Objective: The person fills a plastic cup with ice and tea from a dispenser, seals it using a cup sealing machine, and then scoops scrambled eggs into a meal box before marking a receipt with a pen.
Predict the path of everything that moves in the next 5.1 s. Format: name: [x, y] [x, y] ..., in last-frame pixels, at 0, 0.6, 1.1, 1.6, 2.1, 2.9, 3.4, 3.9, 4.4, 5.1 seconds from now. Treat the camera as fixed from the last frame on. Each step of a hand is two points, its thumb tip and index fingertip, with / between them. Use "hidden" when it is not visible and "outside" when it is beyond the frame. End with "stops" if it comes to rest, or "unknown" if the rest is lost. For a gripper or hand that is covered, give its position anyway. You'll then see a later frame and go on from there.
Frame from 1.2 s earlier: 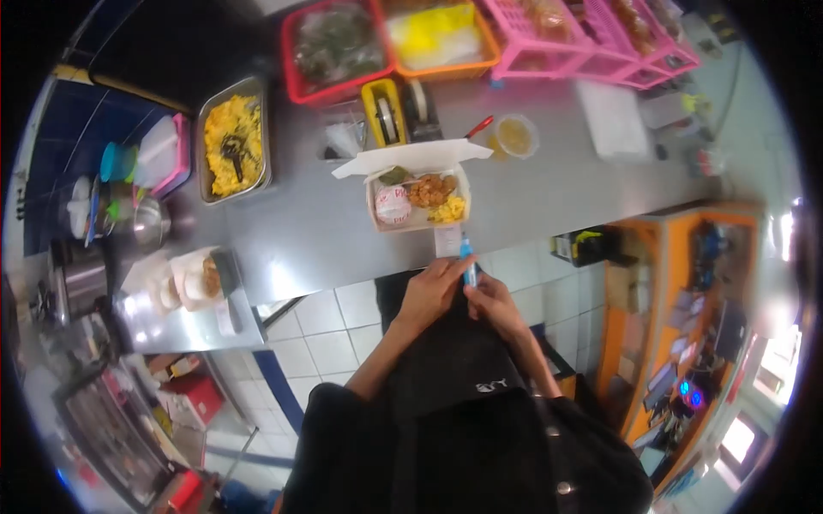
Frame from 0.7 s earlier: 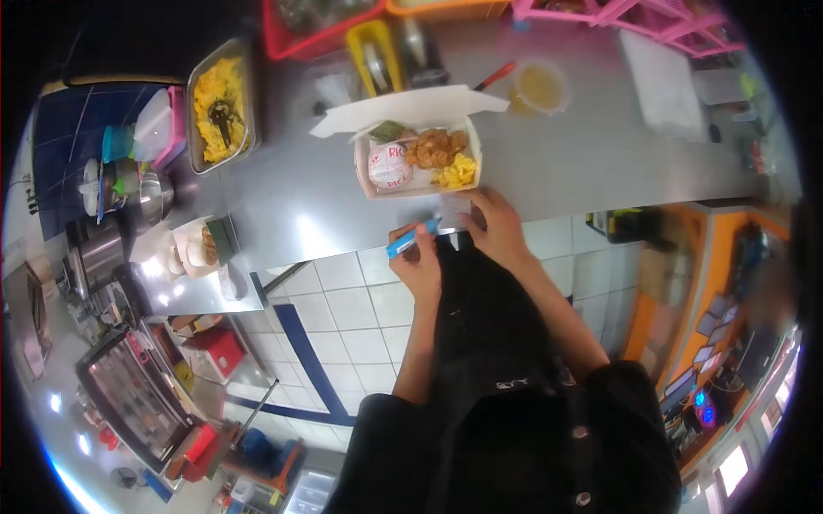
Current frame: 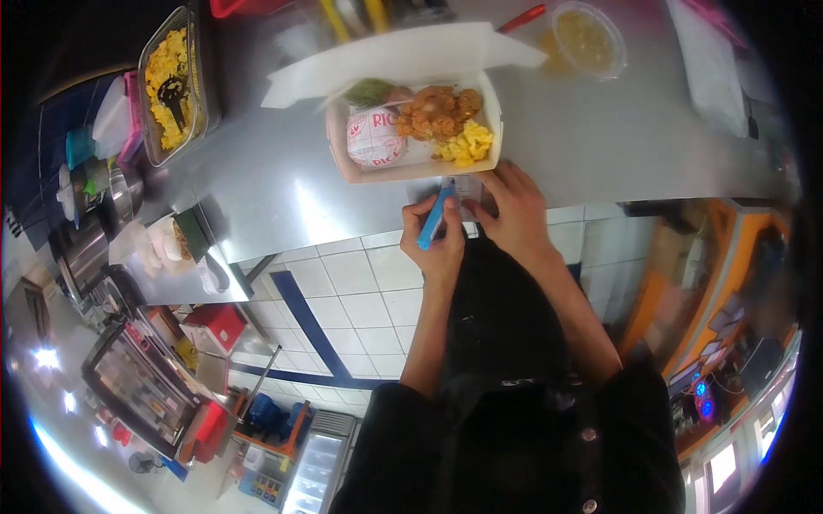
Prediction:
left hand: [450, 197]/[436, 203] [445, 199]/[430, 204] [449, 194]/[436, 202] [447, 196]/[432, 203] [455, 201]/[441, 206] [448, 204]/[435, 212] [457, 207]/[445, 212] [454, 206]/[441, 211] [451, 210]/[438, 217] [449, 212]/[436, 220]

